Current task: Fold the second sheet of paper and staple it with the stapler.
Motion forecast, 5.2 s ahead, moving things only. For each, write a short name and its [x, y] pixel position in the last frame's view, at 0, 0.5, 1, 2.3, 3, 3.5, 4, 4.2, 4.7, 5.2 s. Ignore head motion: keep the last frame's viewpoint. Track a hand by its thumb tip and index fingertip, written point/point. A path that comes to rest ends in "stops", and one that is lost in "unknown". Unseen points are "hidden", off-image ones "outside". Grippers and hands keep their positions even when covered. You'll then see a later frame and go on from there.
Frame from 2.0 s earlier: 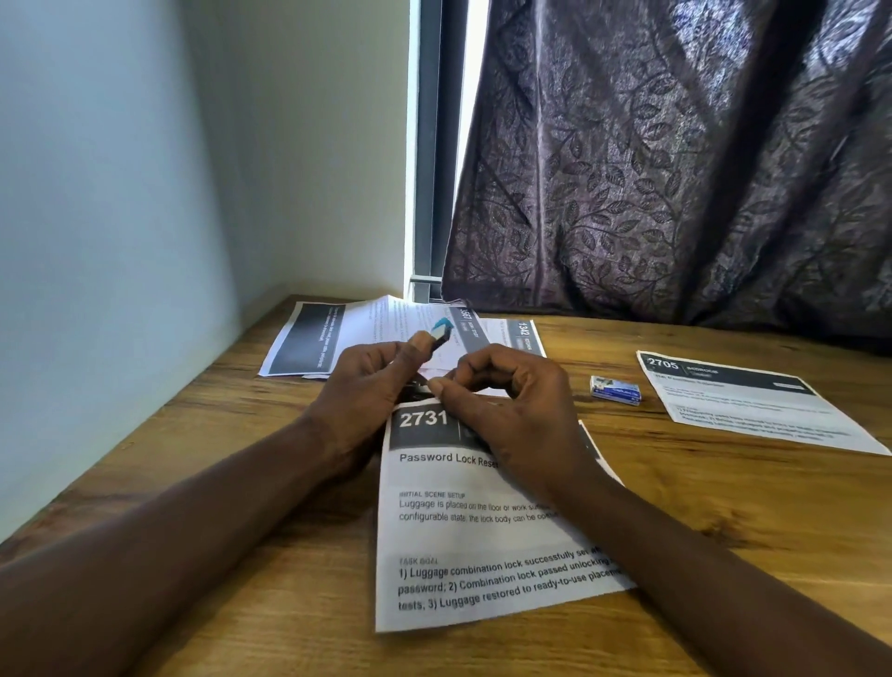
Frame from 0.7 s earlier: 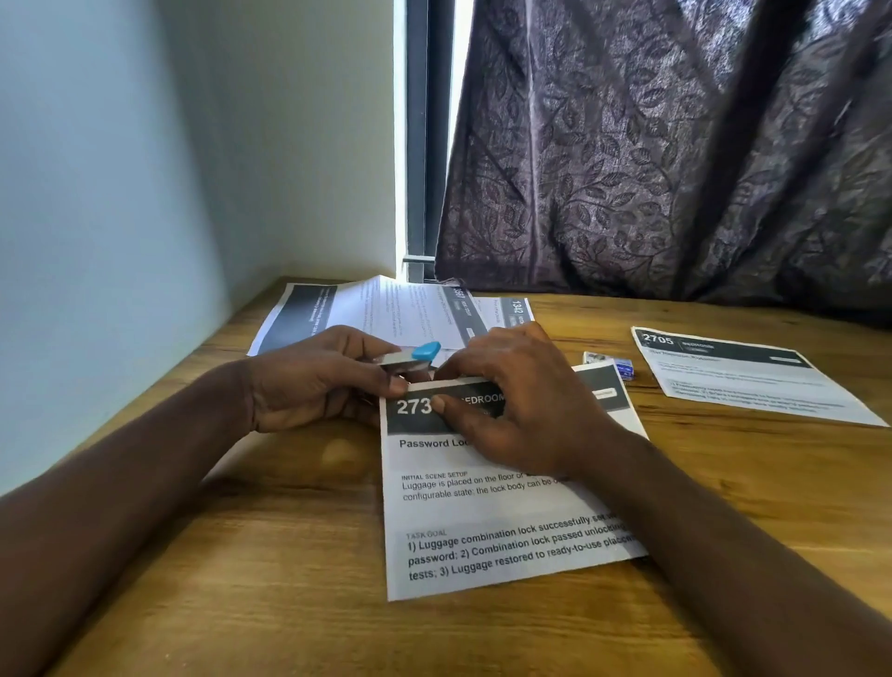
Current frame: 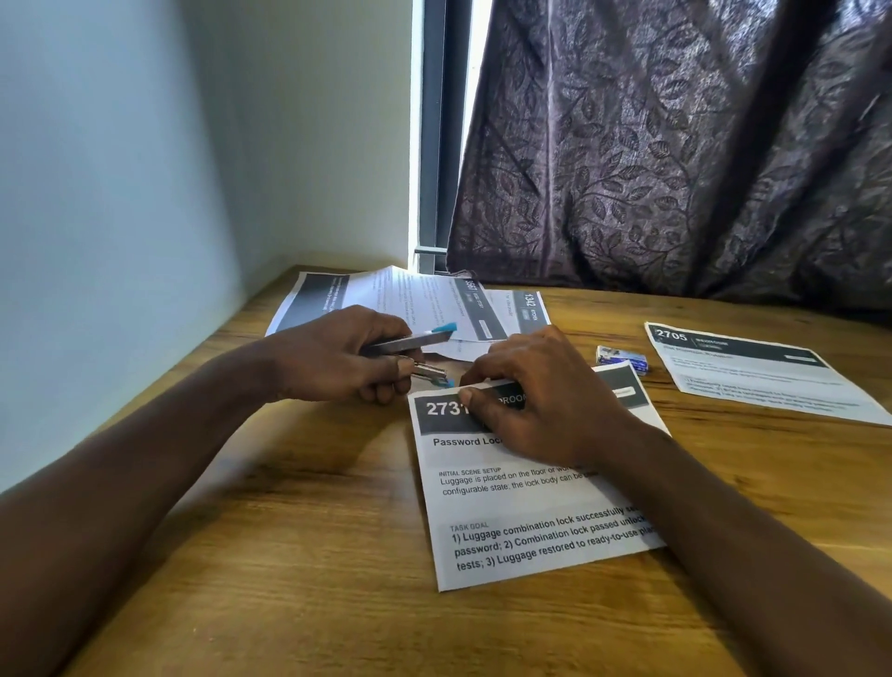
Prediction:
metal stapler with blue tips: [411, 353] [411, 353] [429, 377] [413, 407] [408, 353] [414, 381] stops
printed sheet numbered 2731: [541, 476] [545, 475] [538, 479] [506, 490] [523, 494] [551, 440] [584, 326] [683, 274] [721, 351] [734, 366]
left hand: [412, 364]/[412, 375] [409, 359]/[407, 365] [443, 355]/[427, 394] [416, 400]/[403, 416] [419, 338]/[418, 352] [454, 312]/[454, 339] [497, 274]/[511, 280] [598, 236]/[600, 236] [674, 308]/[661, 304] [679, 338]/[649, 329]
right hand: [454, 390]/[452, 381] [455, 386]/[456, 389] [453, 397]/[452, 401] [436, 413]/[451, 425] [452, 396]/[473, 421] [511, 331]/[525, 367] [774, 332]/[776, 324] [771, 397]/[816, 390] [766, 398]/[846, 368] [768, 400]/[812, 382]

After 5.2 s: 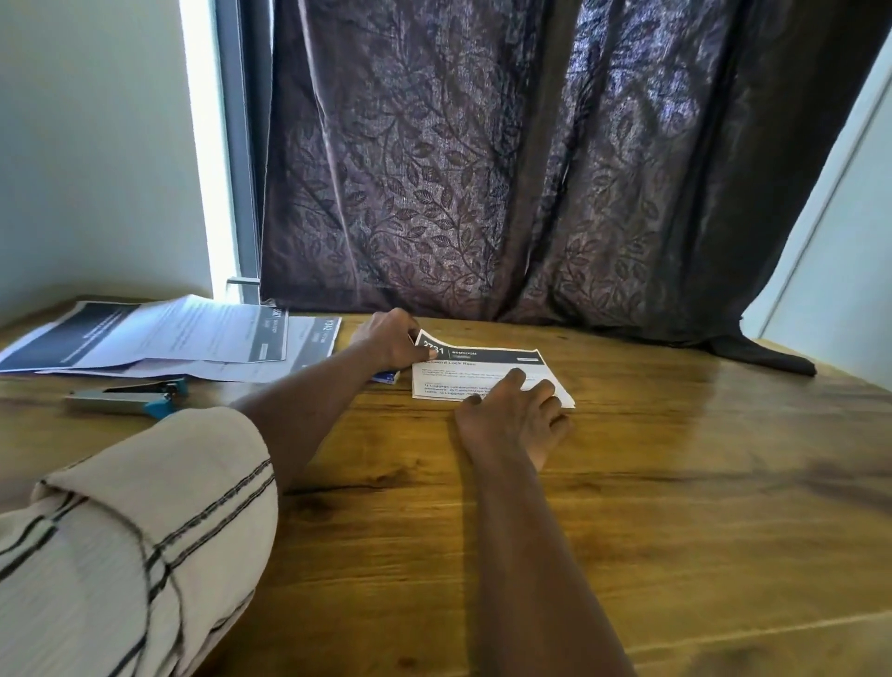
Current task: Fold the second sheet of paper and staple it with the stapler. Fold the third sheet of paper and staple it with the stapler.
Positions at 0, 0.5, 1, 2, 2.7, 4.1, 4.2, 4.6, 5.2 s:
printed sheet numbered 2731: [485, 374] [503, 378] stops
printed sheet numbered 3567: [156, 335] [156, 335] [156, 335] [163, 297] [179, 369] [227, 404] [230, 405] [248, 407] [241, 406]
left hand: [437, 352]/[419, 346] [365, 330]/[356, 321] [159, 356]/[164, 339] [151, 334]/[152, 299] [152, 341]/[130, 241] [209, 459]/[240, 443] [219, 452]/[254, 434] [248, 453]/[276, 428] [239, 451]/[277, 429]
right hand: [476, 396]/[515, 380] [411, 366]/[445, 328] [258, 347]/[290, 324] [247, 286]/[268, 282] [289, 318]/[289, 295] [276, 432]/[291, 422] [268, 440]/[290, 420] [308, 437]/[319, 408] [411, 439]/[388, 411]

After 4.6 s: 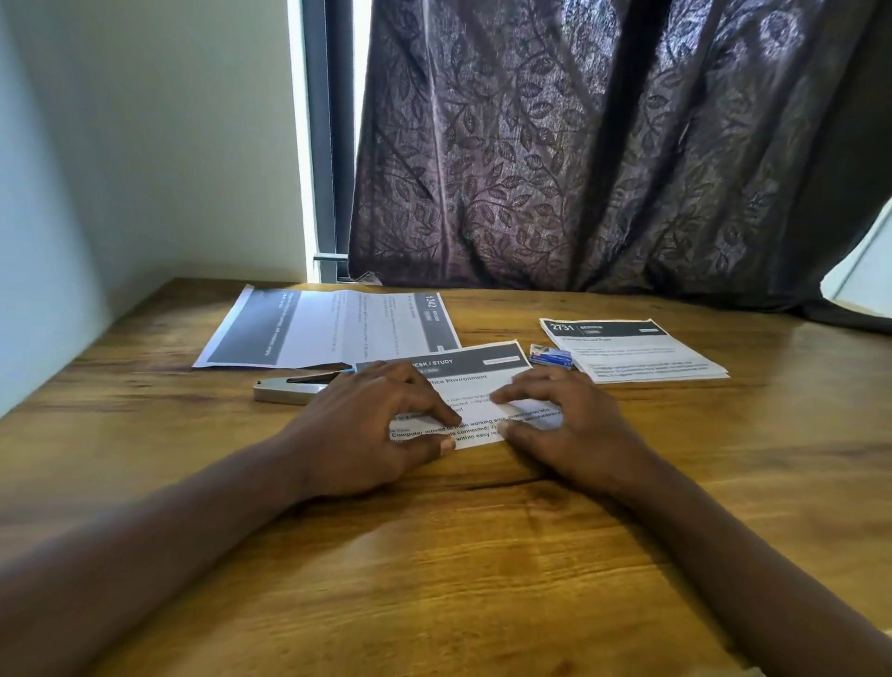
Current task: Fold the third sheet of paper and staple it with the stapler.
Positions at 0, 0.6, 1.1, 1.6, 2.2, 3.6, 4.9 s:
metal stapler with blue tips: [295, 388] [295, 388] [295, 388] [295, 388] [298, 388] [311, 344] [315, 357]
printed sheet numbered 3567: [463, 395] [472, 395] [466, 397] [458, 400] [434, 399] [434, 411] [438, 399]
left hand: [453, 441]/[464, 413] [453, 441]/[468, 415] [457, 449]/[483, 437] [379, 445]/[365, 474] [326, 420]/[329, 378] [329, 355]/[322, 351] [320, 365]/[325, 343]
right hand: [496, 420]/[491, 389] [583, 417]/[556, 389] [518, 411]/[512, 385] [521, 410]/[513, 387] [416, 347]/[414, 325] [360, 367]/[355, 345] [353, 377]/[358, 364]

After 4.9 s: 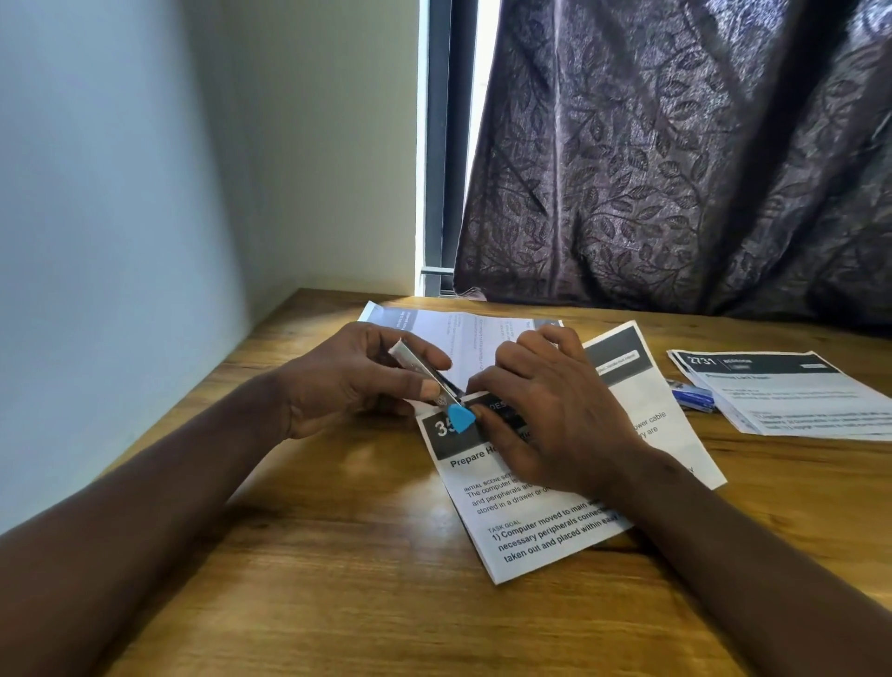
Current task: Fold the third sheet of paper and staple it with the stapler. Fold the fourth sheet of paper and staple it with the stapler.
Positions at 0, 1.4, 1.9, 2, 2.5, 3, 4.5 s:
metal stapler with blue tips: [433, 385] [443, 369] [417, 355] [415, 370] hidden hidden hidden
printed sheet numbered 3567: [569, 449] [568, 444] [565, 452] [565, 451] [601, 442] [717, 307] [810, 400]
left hand: [439, 395]/[443, 371] [443, 371]/[457, 350] [420, 339]/[433, 347] [426, 362]/[424, 351] [485, 374]/[485, 372] [574, 278]/[579, 284] [622, 362]/[602, 334]
right hand: [470, 409]/[473, 394] [476, 409]/[472, 388] [482, 397]/[480, 380] [487, 390]/[482, 377] [526, 352]/[525, 340] [850, 409]/[878, 392] [785, 394]/[812, 357]

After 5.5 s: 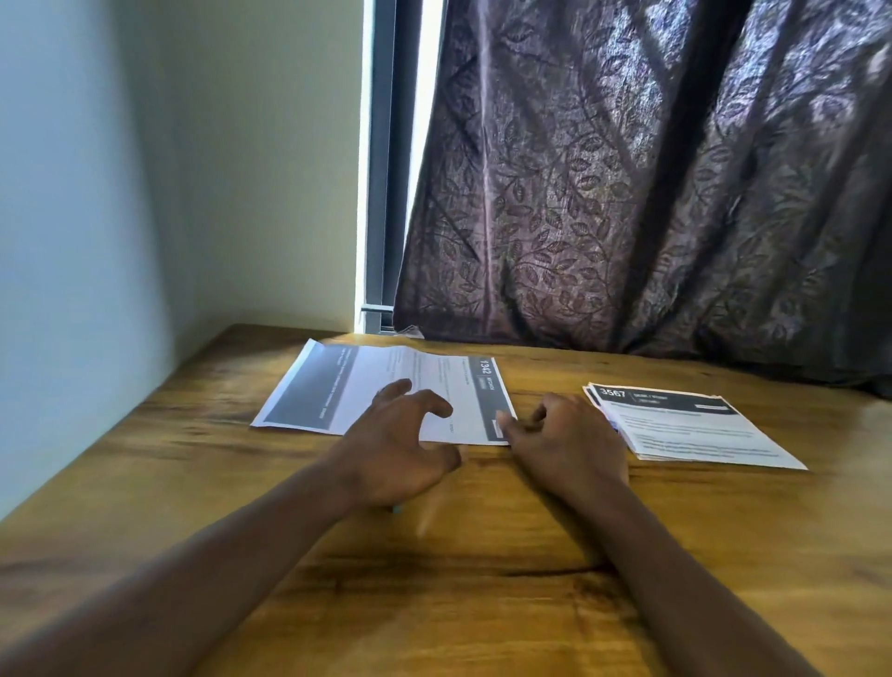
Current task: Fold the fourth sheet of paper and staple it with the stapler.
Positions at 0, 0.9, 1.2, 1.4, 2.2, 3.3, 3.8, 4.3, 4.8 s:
printed sheet numbered 1342: [390, 389] [405, 398] [401, 398] [407, 402] [449, 362] [451, 411] [430, 412] stops
left hand: [464, 447]/[456, 402] [450, 439]/[433, 409] [448, 438]/[439, 409] [455, 441]/[445, 412] [400, 362]/[364, 270] [396, 433]/[406, 422] [439, 443]/[442, 425] [433, 438]/[444, 423] [430, 436]/[442, 423]
right hand: [499, 413]/[533, 415] [486, 411]/[521, 393] [460, 415]/[502, 372] [463, 403]/[505, 358] [527, 374]/[521, 334] [480, 405]/[475, 374] [436, 436]/[450, 423] [442, 439]/[449, 419] [513, 444]/[509, 421]

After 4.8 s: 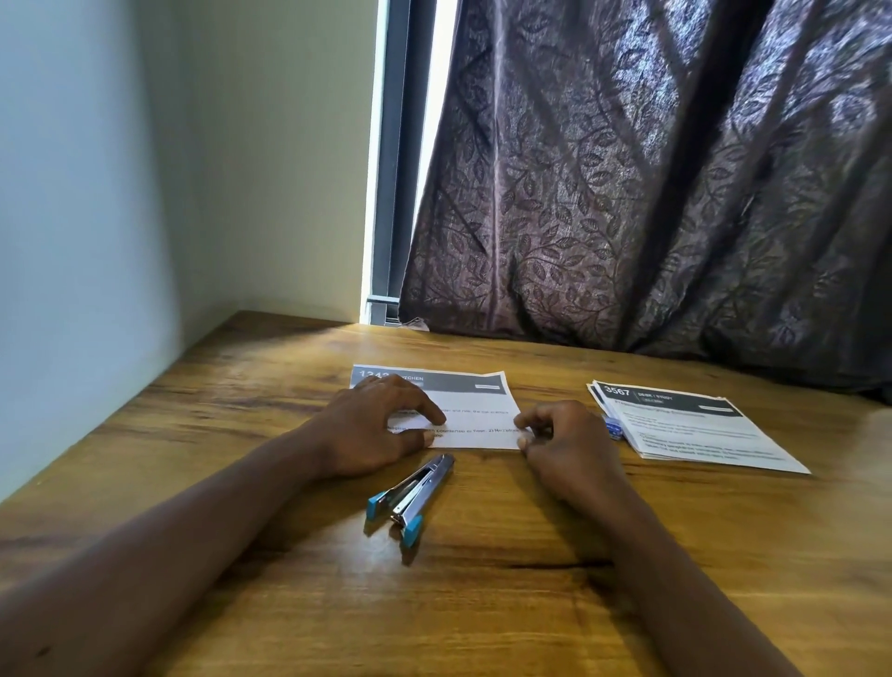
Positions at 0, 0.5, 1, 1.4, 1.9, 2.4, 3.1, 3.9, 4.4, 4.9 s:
metal stapler with blue tips: [413, 497] [413, 497] [413, 497] [413, 497] [413, 497] [413, 497] [413, 497] [370, 351] [353, 353] [365, 358]
printed sheet numbered 1342: [438, 408] [447, 408] [447, 406] [438, 405] [446, 408] [452, 410] [460, 412] [451, 426] stops
left hand: [434, 428]/[445, 415] [427, 430]/[443, 418] [420, 432]/[440, 418] [372, 431]/[407, 400] [385, 407]/[394, 391] [399, 418]/[399, 387] [417, 404]/[409, 354] [361, 335]/[371, 339] [338, 352]/[349, 322] [358, 354]/[366, 324]
right hand: [516, 438]/[513, 416] [473, 417]/[469, 396] [451, 427]/[441, 404] [455, 426]/[443, 404] [477, 422]/[466, 393] [420, 381]/[440, 358] [424, 389]/[452, 365] [424, 386]/[425, 360] [419, 394]/[409, 365] [416, 390]/[406, 366]

